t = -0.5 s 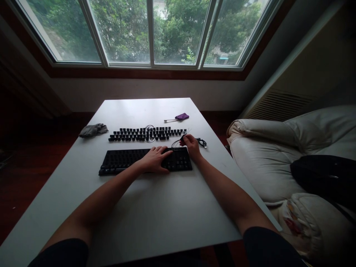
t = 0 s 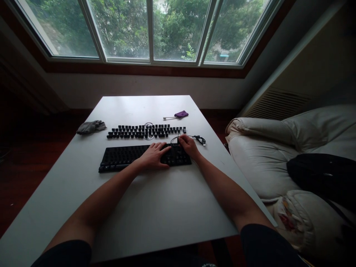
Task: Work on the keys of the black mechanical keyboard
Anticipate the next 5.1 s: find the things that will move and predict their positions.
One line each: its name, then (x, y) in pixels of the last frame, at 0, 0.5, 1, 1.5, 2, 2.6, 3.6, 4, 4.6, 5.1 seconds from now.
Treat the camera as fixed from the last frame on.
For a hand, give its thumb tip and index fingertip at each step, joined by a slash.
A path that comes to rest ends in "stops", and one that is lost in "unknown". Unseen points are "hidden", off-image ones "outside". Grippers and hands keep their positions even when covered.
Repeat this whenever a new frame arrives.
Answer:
small keycap puller tool: (180, 139) (181, 144) (184, 149) (183, 147) (184, 145) (180, 147) (180, 148) (179, 148) (191, 142) (194, 142)
black keycap: hidden hidden hidden hidden hidden (174, 150) hidden hidden (166, 142) (171, 133)
left hand: (168, 168)/(172, 147) (167, 168)/(171, 148) (167, 168)/(170, 148) (167, 169)/(171, 148) (169, 166)/(171, 149) (172, 155)/(173, 151) (171, 156)/(176, 154) (171, 156)/(176, 154) (167, 145)/(170, 142) (171, 136)/(174, 134)
right hand: (179, 139)/(180, 142) (178, 148)/(178, 147) (182, 152)/(180, 151) (181, 151)/(181, 149) (184, 145)/(186, 144) (179, 148)/(181, 147) (180, 147)/(182, 147) (179, 148)/(181, 150) (189, 143)/(189, 145) (192, 142)/(193, 144)

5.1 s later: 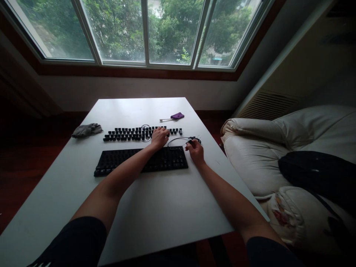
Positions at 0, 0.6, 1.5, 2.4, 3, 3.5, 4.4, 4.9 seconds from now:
small keycap puller tool: (190, 143) (189, 143) (185, 145) (184, 151) (182, 150) (182, 148) (184, 145) (181, 147)
left hand: (168, 138)/(170, 136) (167, 138)/(169, 136) (167, 138)/(168, 136) (166, 138)/(167, 136) (174, 148)/(174, 147) (175, 162)/(177, 157) (175, 154)/(173, 152) (173, 154)/(175, 150)
right hand: (188, 143)/(189, 145) (187, 144)/(188, 146) (184, 146)/(183, 148) (183, 156)/(181, 155) (181, 156)/(180, 153) (182, 151)/(182, 151) (182, 147)/(182, 145) (180, 149)/(180, 148)

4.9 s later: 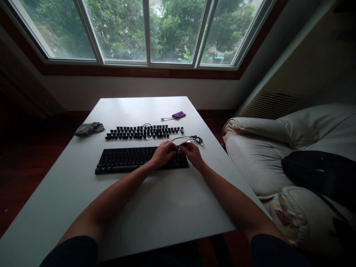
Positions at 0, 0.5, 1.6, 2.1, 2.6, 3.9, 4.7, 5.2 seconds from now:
small keycap puller tool: (182, 145) (182, 146) (191, 141) (192, 142) (192, 142) (171, 148) (159, 142) (101, 149)
black keycap: (177, 149) (177, 148) (169, 136) (173, 133) (172, 133) hidden hidden hidden
left hand: (174, 152)/(176, 149) (175, 153)/(179, 145) (170, 138)/(172, 136) (173, 135)/(175, 134) (172, 136)/(173, 134) (106, 153)/(112, 149) (103, 148)/(107, 146) (102, 152)/(103, 151)
right hand: (181, 147)/(181, 146) (182, 145)/(182, 146) (189, 141)/(190, 142) (189, 141)/(190, 143) (188, 141)/(189, 143) (171, 147)/(171, 148) (157, 141)/(160, 140) (102, 153)/(104, 152)

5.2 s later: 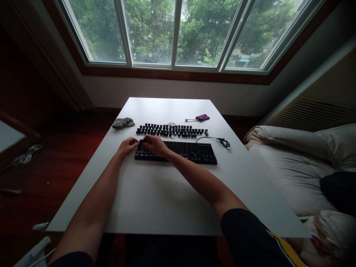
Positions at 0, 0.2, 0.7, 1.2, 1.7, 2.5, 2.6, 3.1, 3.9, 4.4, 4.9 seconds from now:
small keycap puller tool: (143, 141) (143, 136) (144, 136) (144, 140) (142, 143) (140, 145) (138, 146) (141, 145) (151, 138) stops
left hand: (139, 144)/(139, 143) (139, 144)/(139, 143) (139, 143)/(141, 140) (139, 146)/(140, 147) (138, 152)/(139, 151) (138, 152)/(138, 151) (138, 152)/(138, 152) (139, 151)/(139, 152) (145, 153)/(144, 150) (143, 148)/(144, 145) (140, 147)/(143, 143)
right hand: (144, 144)/(144, 143) (143, 138)/(142, 139) (144, 138)/(142, 138) (143, 138)/(143, 139) (142, 140)/(142, 144) (138, 149)/(139, 149) (136, 153)/(138, 151) (139, 148)/(140, 147) (152, 132)/(153, 135) stops

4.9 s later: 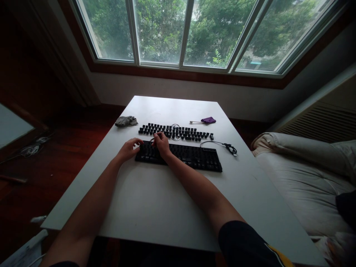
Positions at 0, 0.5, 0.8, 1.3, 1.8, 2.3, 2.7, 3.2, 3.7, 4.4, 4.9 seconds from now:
wide black keycap: hidden (142, 146) (143, 146) (144, 146) (137, 136) stops
left hand: (140, 148)/(144, 144) (145, 146)/(147, 144) (145, 146)/(147, 145) (147, 148)/(147, 144) (138, 138)/(139, 135) (139, 137)/(140, 134) (138, 136)/(139, 133) (143, 142)/(145, 142) stops
right hand: (155, 134)/(155, 136) (155, 134)/(156, 136) (157, 133)/(158, 135) (158, 133)/(158, 135) (157, 133)/(158, 135) (157, 134)/(157, 136) (156, 134)/(157, 136) (155, 134)/(153, 136) (149, 138)/(148, 142) (154, 139)/(149, 133) (156, 133)/(153, 131)

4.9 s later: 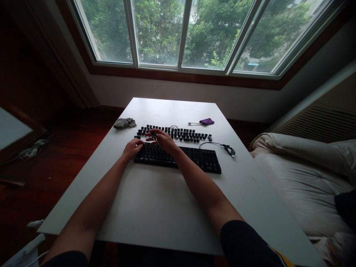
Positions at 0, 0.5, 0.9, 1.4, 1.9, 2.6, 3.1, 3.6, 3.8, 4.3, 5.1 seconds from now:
small keycap puller tool: (152, 139) (149, 142) (148, 143) (146, 144) (145, 147) (152, 141) (152, 140) (155, 140) (155, 139) (156, 140) (159, 145)
black keycap: hidden hidden hidden hidden hidden hidden hidden (149, 146) (149, 146) (147, 142) (141, 136)
left hand: (142, 145)/(145, 145) (142, 145)/(145, 145) (142, 145)/(145, 145) (141, 145)/(144, 145) (141, 145)/(144, 145) (146, 145)/(148, 142) (149, 145)/(150, 140) (149, 148)/(151, 143) (149, 149)/(151, 144) (148, 145)/(149, 142) (142, 137)/(143, 135)
right hand: (155, 135)/(151, 133) (149, 141)/(148, 143) (147, 146)/(147, 146) (146, 149)/(146, 148) (144, 152)/(143, 149) (153, 139)/(153, 139) (153, 139)/(153, 139) (153, 138)/(154, 139) (153, 139)/(154, 138) (154, 137)/(155, 138) (157, 145)/(157, 146)

